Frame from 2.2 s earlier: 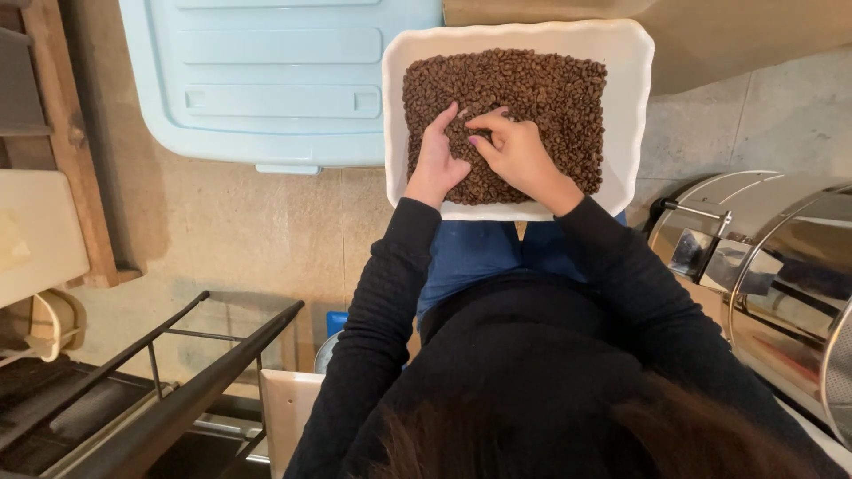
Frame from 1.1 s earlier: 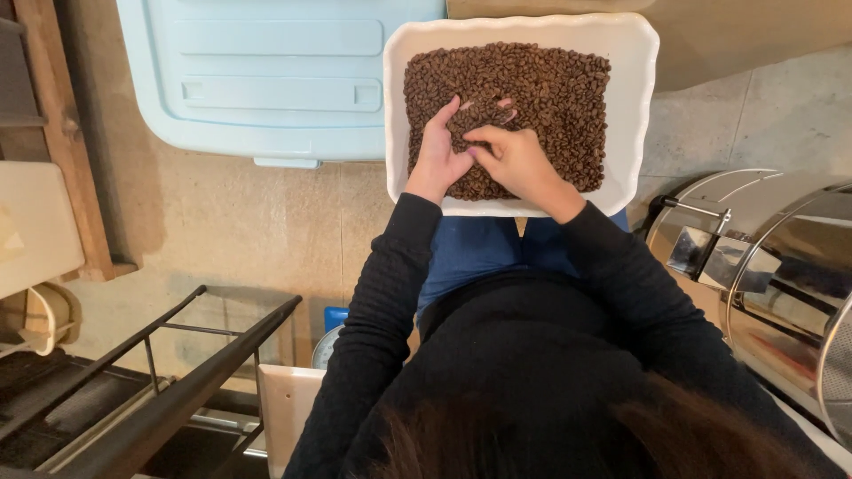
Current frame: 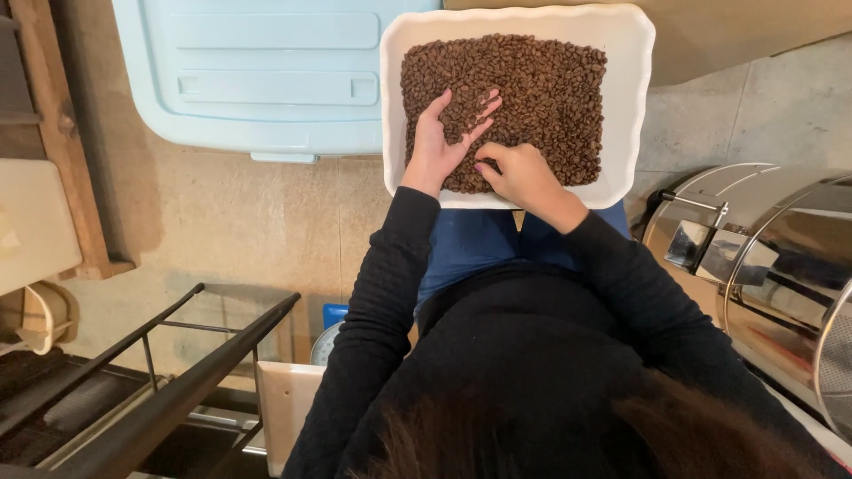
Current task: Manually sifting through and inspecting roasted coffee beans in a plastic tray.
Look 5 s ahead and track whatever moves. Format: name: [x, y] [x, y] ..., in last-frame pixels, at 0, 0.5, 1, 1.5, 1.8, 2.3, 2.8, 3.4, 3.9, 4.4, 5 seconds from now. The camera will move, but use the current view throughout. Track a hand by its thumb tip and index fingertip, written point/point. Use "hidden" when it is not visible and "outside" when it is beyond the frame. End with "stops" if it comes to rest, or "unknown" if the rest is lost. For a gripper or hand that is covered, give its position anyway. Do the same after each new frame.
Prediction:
left hand: [448, 91]/[481, 86] [441, 84]/[452, 84] [452, 94]/[467, 89] [453, 95]/[472, 91] [460, 95]/[479, 94] [458, 97]/[475, 95] [462, 96]/[481, 92] [456, 100]/[462, 97] [469, 100]/[473, 101] [462, 100]/[469, 101] [460, 96]/[469, 99]
right hand: [483, 168]/[479, 163] [518, 150]/[515, 158] [559, 116]/[538, 124] [542, 120]/[531, 116] [526, 130]/[513, 124] [508, 135]/[498, 128] [522, 124]/[511, 128] [581, 117]/[565, 123] [548, 122]/[537, 118] [538, 116]/[530, 115] [546, 117]/[522, 126]

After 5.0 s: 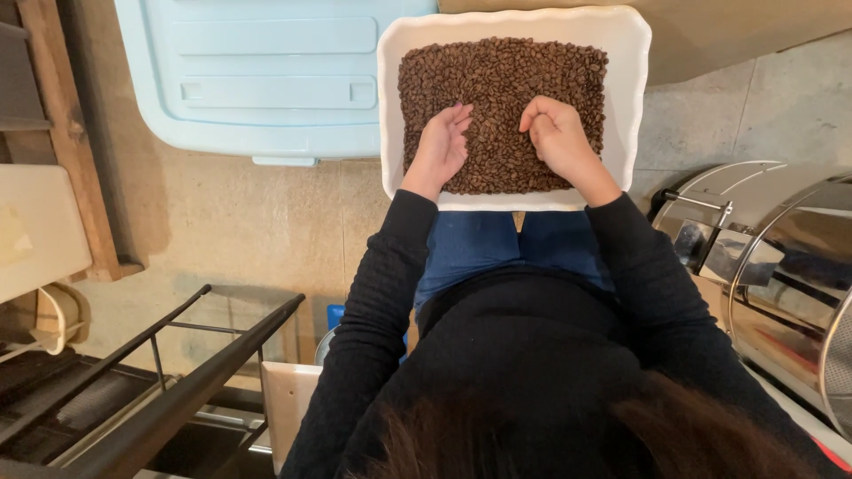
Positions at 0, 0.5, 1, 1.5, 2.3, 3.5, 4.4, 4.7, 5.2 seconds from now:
left hand: [458, 97]/[467, 100] [462, 97]/[471, 100] [461, 100]/[470, 102] [462, 104]/[484, 96] [463, 104]/[488, 100] [468, 116]/[467, 112] [458, 84]/[458, 92] [443, 97]/[461, 100] [447, 108]/[467, 102]
right hand: [544, 118]/[520, 127] [524, 122]/[509, 113] [503, 119]/[492, 110] [506, 112]/[503, 112] [501, 126]/[487, 121] unknown

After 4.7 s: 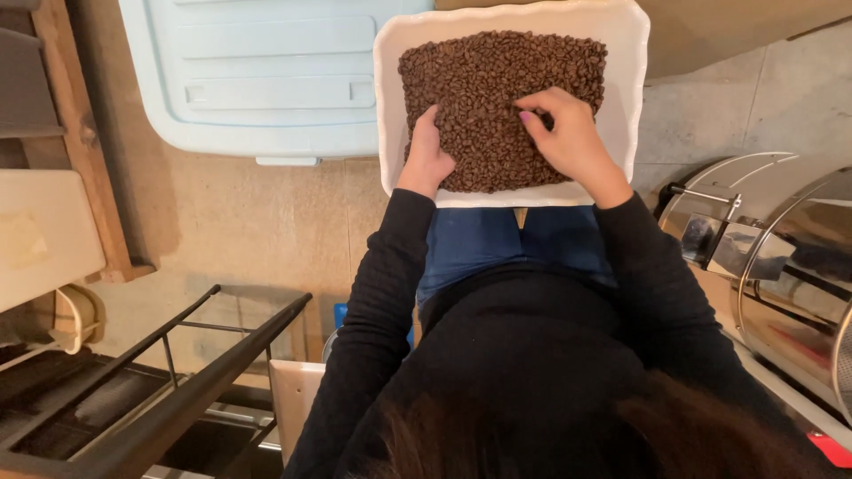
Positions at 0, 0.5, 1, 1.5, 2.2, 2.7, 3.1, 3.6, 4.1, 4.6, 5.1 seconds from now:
right hand: [526, 112]/[517, 105] [524, 119]/[517, 113] [495, 151]/[486, 143] [496, 147]/[495, 148] [499, 127]/[481, 122] [466, 129]/[454, 121] [492, 106]/[486, 110] [479, 132]/[468, 124] [502, 112]/[494, 119] [534, 107]/[515, 117] [514, 125]/[502, 121]

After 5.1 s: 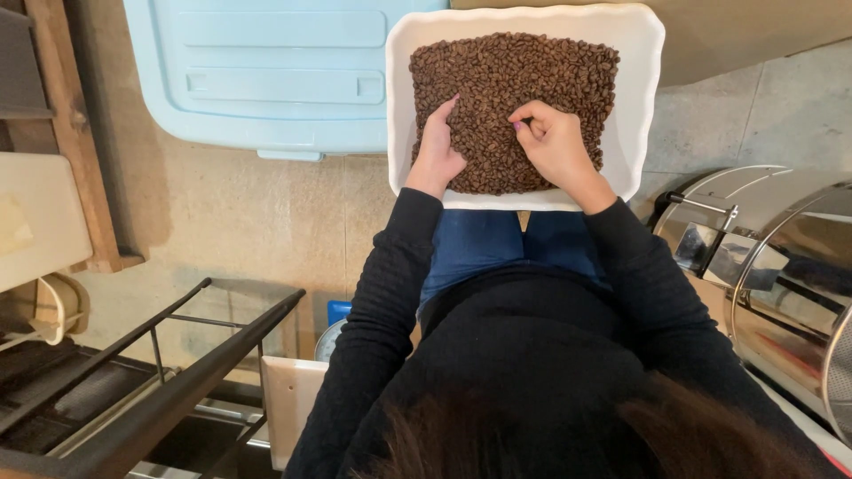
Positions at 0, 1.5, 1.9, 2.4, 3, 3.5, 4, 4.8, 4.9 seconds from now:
left hand: [455, 95]/[468, 90] [457, 96]/[478, 92] [435, 89]/[443, 81] [475, 93]/[469, 102] stops
right hand: [525, 126]/[513, 122] [544, 89]/[541, 99] [553, 100]/[559, 110] [559, 146]/[554, 141] [532, 153]/[518, 149] [519, 154]/[510, 147] [530, 137]/[523, 134] [557, 122]/[535, 128] [544, 116]/[525, 117]

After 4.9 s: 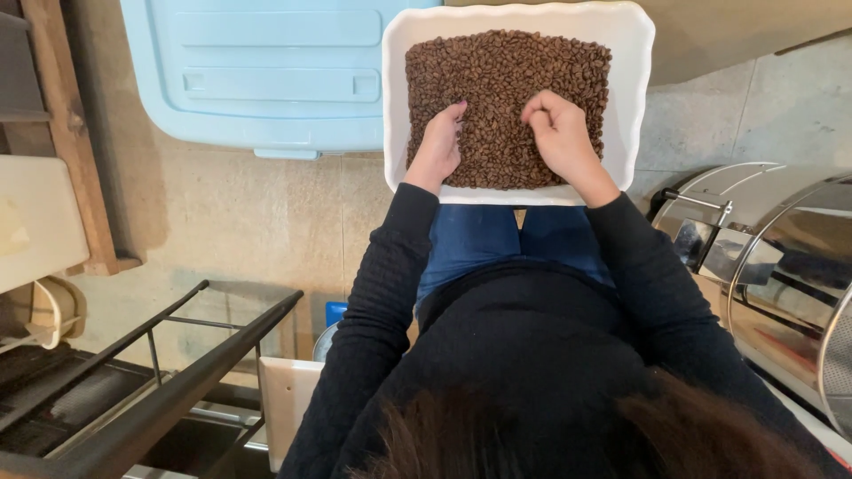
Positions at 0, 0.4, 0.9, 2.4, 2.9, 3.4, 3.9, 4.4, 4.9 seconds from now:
left hand: [470, 88]/[462, 100] [471, 90]/[462, 103] [466, 97]/[465, 105] [445, 83]/[454, 74] [424, 91]/[429, 75] [425, 92]/[434, 77] [431, 91]/[440, 78] [446, 93]/[453, 86] [447, 91]/[455, 84]
right hand: [540, 116]/[521, 117] [515, 118]/[507, 115] [525, 109]/[521, 112] [591, 1]/[605, 20] [546, 98]/[549, 92] [481, 84]/[481, 70] [528, 75]/[519, 77] [533, 124]/[515, 120] [509, 133]/[502, 128]

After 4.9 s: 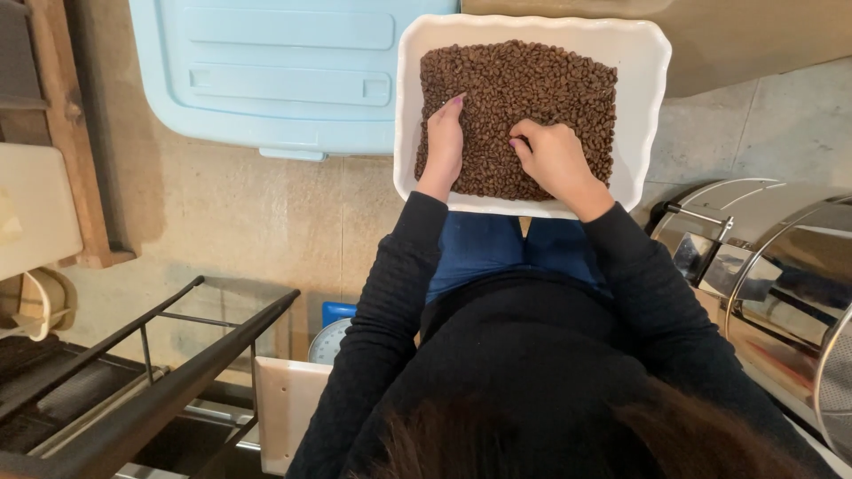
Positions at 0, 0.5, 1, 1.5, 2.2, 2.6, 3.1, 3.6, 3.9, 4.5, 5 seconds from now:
left hand: [459, 96]/[466, 89] [460, 94]/[467, 89] [472, 95]/[468, 96] [475, 87]/[460, 97] [478, 80]/[460, 93] [469, 91]/[469, 99] [469, 91]/[471, 99] [479, 83]/[471, 97] [479, 81]/[466, 94] [474, 81]/[470, 96] [468, 88]/[471, 97]
right hand: [519, 139]/[512, 134] [552, 124]/[538, 130] [564, 148]/[562, 130] [516, 167]/[507, 151] [547, 143]/[547, 136] [514, 136]/[503, 131] [499, 138]/[490, 129] [512, 127]/[506, 126] [521, 130]/[509, 129] [558, 121]/[551, 123] [500, 150]/[489, 140]

